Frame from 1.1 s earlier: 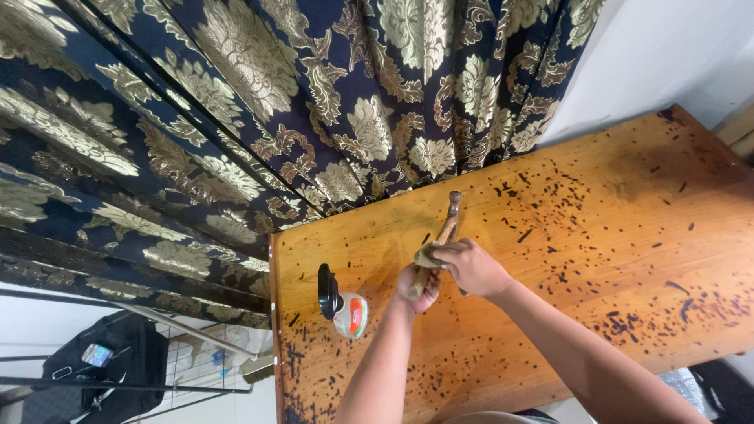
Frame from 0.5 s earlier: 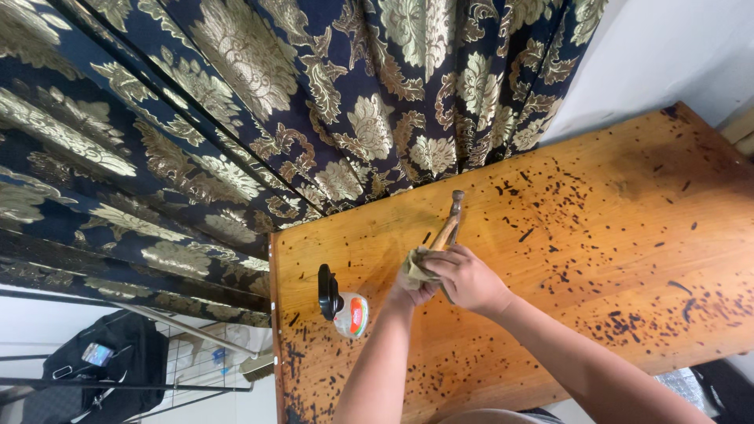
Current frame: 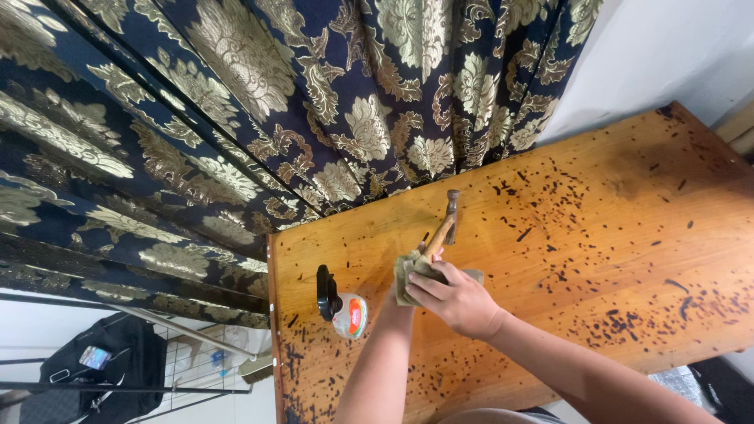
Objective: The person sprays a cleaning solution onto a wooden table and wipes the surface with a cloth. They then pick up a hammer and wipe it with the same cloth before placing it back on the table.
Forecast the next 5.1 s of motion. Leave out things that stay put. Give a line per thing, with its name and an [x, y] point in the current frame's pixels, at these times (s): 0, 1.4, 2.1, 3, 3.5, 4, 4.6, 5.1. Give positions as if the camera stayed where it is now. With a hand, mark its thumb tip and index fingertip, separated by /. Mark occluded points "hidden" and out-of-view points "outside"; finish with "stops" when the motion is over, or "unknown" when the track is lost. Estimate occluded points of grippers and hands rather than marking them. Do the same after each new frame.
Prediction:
wooden-handled claw hammer: [439, 236] [446, 234] [436, 245] [362, 222] [360, 205] [362, 201] [362, 212] [365, 210]
olive green cloth: [416, 277] [448, 278] [475, 258] [463, 256] [475, 258] [475, 258] [465, 263] [463, 266]
left hand: [422, 246]/[435, 253] [430, 253]/[443, 259] [445, 259]/[447, 264] [388, 232]/[384, 237] [384, 211]/[372, 225] [387, 203]/[386, 217] [394, 215]/[392, 223] [399, 221]/[389, 222]
right hand: [434, 302]/[410, 287] [449, 265]/[442, 248] [479, 244]/[480, 232] [464, 243]/[460, 234] [474, 245]/[469, 236] [473, 245]/[468, 239] [460, 252]/[456, 245] [459, 254]/[455, 248]

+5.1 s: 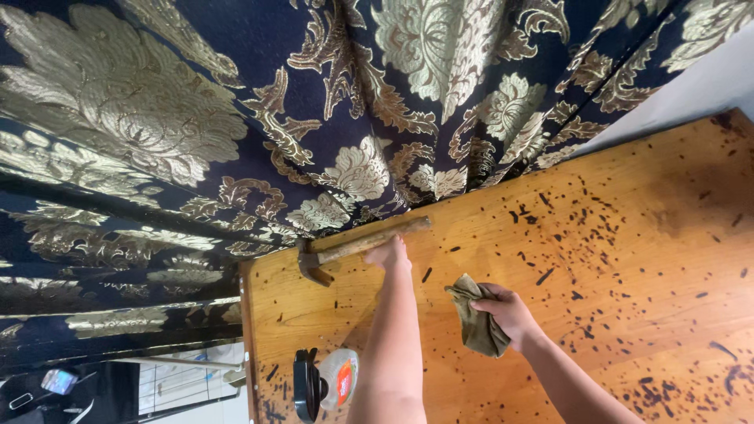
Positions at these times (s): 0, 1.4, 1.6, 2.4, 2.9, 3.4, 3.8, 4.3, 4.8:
olive green cloth: [478, 317] [474, 330] [483, 334] [473, 341] [463, 349] [447, 347] [455, 329] [405, 288] [406, 289]
clear spray bottle with black trigger: [328, 380] [330, 368] [327, 370] [395, 402] outside outside [341, 398] [343, 375] [345, 380]
left hand: [400, 238]/[388, 239] [360, 368]/[338, 388] [329, 355]/[289, 379] [416, 365]/[407, 339] [429, 391]/[418, 375] [403, 387]/[395, 369] [343, 366]/[318, 349] [342, 350]/[315, 356] [338, 365]/[329, 361]
right hand: [475, 303]/[468, 290] [470, 320]/[463, 306] [478, 322]/[466, 313] [476, 336]/[454, 316] [459, 347]/[441, 321] [445, 346]/[430, 321] [446, 326]/[450, 296] [413, 299]/[409, 280] [412, 312]/[402, 292]

